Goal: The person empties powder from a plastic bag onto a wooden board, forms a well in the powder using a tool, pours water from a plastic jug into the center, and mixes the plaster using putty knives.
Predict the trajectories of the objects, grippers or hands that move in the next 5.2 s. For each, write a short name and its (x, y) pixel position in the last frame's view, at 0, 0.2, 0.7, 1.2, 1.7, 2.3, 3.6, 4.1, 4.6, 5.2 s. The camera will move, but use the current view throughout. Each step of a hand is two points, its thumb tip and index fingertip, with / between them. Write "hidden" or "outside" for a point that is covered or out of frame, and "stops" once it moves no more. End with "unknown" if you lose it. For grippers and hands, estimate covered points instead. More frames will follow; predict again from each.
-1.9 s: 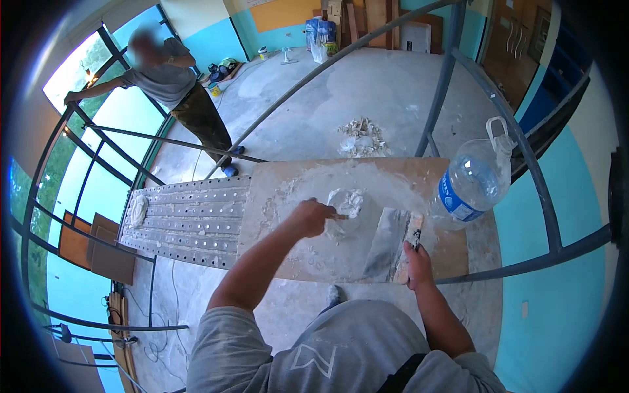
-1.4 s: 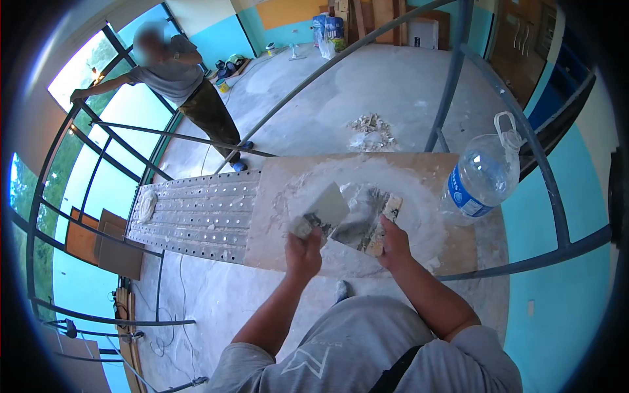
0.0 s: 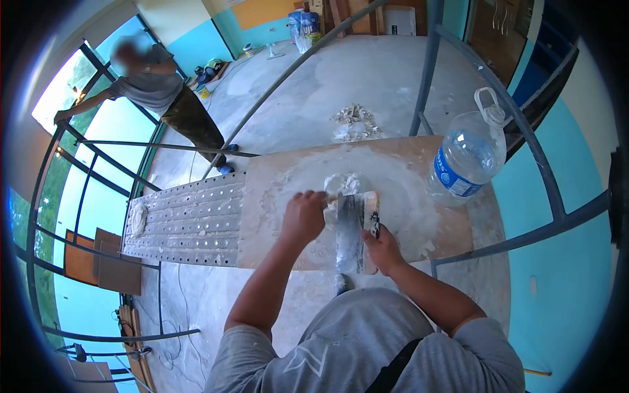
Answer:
narrow putty knife: (329, 197) (341, 187) (289, 238) (291, 205) (351, 169) (291, 220) (320, 257) (314, 197) (318, 184) (320, 261)
wide putty knife with wooden handle: (357, 232) (379, 230) (405, 231) (408, 227) (415, 243) (400, 219) (412, 228) (409, 235) stops
left hand: (321, 206)/(324, 199) (332, 193)/(333, 184) (281, 236)/(281, 236) (286, 199)/(284, 204) (348, 177)/(354, 166) (282, 215)/(283, 215) (320, 257)/(317, 254) (308, 197)/(299, 197) (310, 175)/(306, 175) (318, 256)/(317, 252)
right hand: (364, 232)/(368, 229) (387, 229)/(389, 228) (412, 231)/(412, 227) (417, 228)/(416, 227) (423, 244)/(422, 242) (406, 216)/(408, 217) (424, 226)/(422, 222) (422, 232)/(418, 229) stops

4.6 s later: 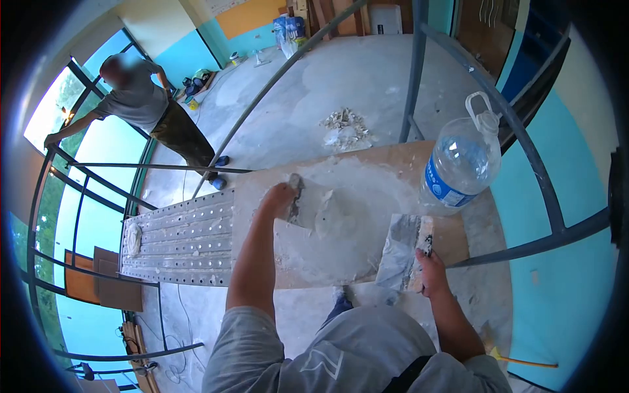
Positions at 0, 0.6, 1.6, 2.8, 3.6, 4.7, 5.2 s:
narrow putty knife: (306, 201) (312, 280) (327, 207) (299, 213) (300, 262) (328, 203) (317, 229)
wide putty knife with wooden handle: (405, 253) (404, 250) (402, 250) (383, 247) (341, 234) (355, 252) (371, 224)
left hand: (297, 192)/(293, 192) (309, 275)/(308, 271) (310, 215)/(325, 202) (292, 217)/(288, 208) (302, 271)/(300, 259) (318, 212)/(317, 200) (310, 248)/(305, 237)
right hand: (419, 251)/(415, 247) (419, 247)/(413, 243) (416, 249)/(412, 246) (398, 244)/(393, 242) (355, 228)/(349, 225) (364, 250)/(364, 251) (384, 222)/(382, 219)

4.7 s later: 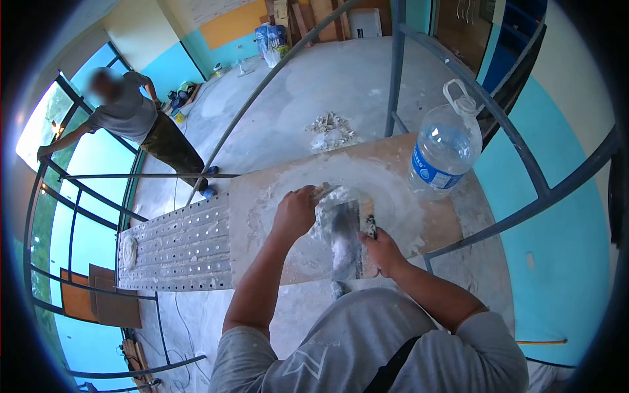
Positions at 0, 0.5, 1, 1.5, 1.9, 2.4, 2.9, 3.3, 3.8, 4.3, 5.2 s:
narrow putty knife: (323, 193) (316, 216) (314, 236) (288, 218) (302, 243) (294, 250) (301, 201) (296, 215) (274, 254) (265, 221) (283, 243)
wide putty knife with wooden handle: (353, 239) (366, 210) (358, 213) (334, 244) (338, 249) (358, 204) (364, 233) (380, 237) (394, 234) (393, 233) (398, 228)
left hand: (315, 201)/(313, 191) (311, 234)/(305, 224) (306, 253)/(308, 243) (273, 207)/(286, 211) (290, 230)/(297, 239) (289, 267)/(294, 253) (297, 220)/(306, 206) (287, 208)/(283, 205) (263, 252)/(264, 254) (257, 213)/(256, 217) (277, 240)/(275, 241)
right hand: (361, 235)/(361, 238) (378, 206)/(376, 205) (371, 206)/(367, 207) (345, 234)/(329, 239) (349, 238)/(336, 242) (369, 201)/(367, 197) (375, 228)/(374, 228) (396, 229)/(390, 231) (410, 227)/(404, 228) (408, 226)/(403, 226) (411, 224)/(407, 223)

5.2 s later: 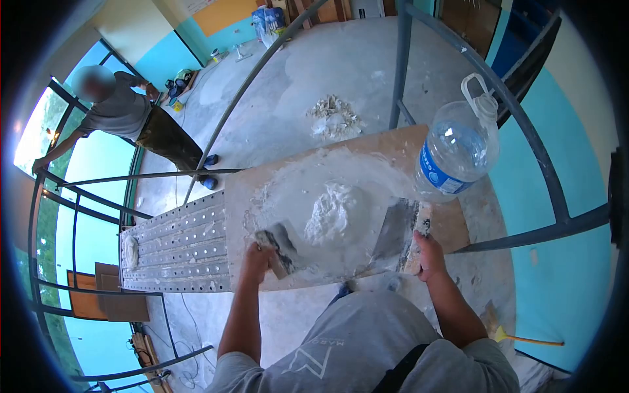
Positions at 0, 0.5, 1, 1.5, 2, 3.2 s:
narrow putty knife: (280, 249) (287, 218) (348, 168) (348, 219) (296, 211) (289, 273)
wide putty knife with wooden handle: (402, 235) (402, 239) (424, 268) (413, 271) (392, 246) (360, 227)
left hand: (273, 246)/(272, 246) (276, 211)/(274, 214) (352, 163)/(350, 154) (339, 215)/(350, 208) (283, 222)/(280, 216) (278, 273)/(276, 271)
right hand: (417, 232)/(412, 229) (417, 238)/(412, 235) (438, 272)/(435, 267) (425, 276)/(424, 269) (400, 246)/(402, 244) (366, 225)/(374, 225)

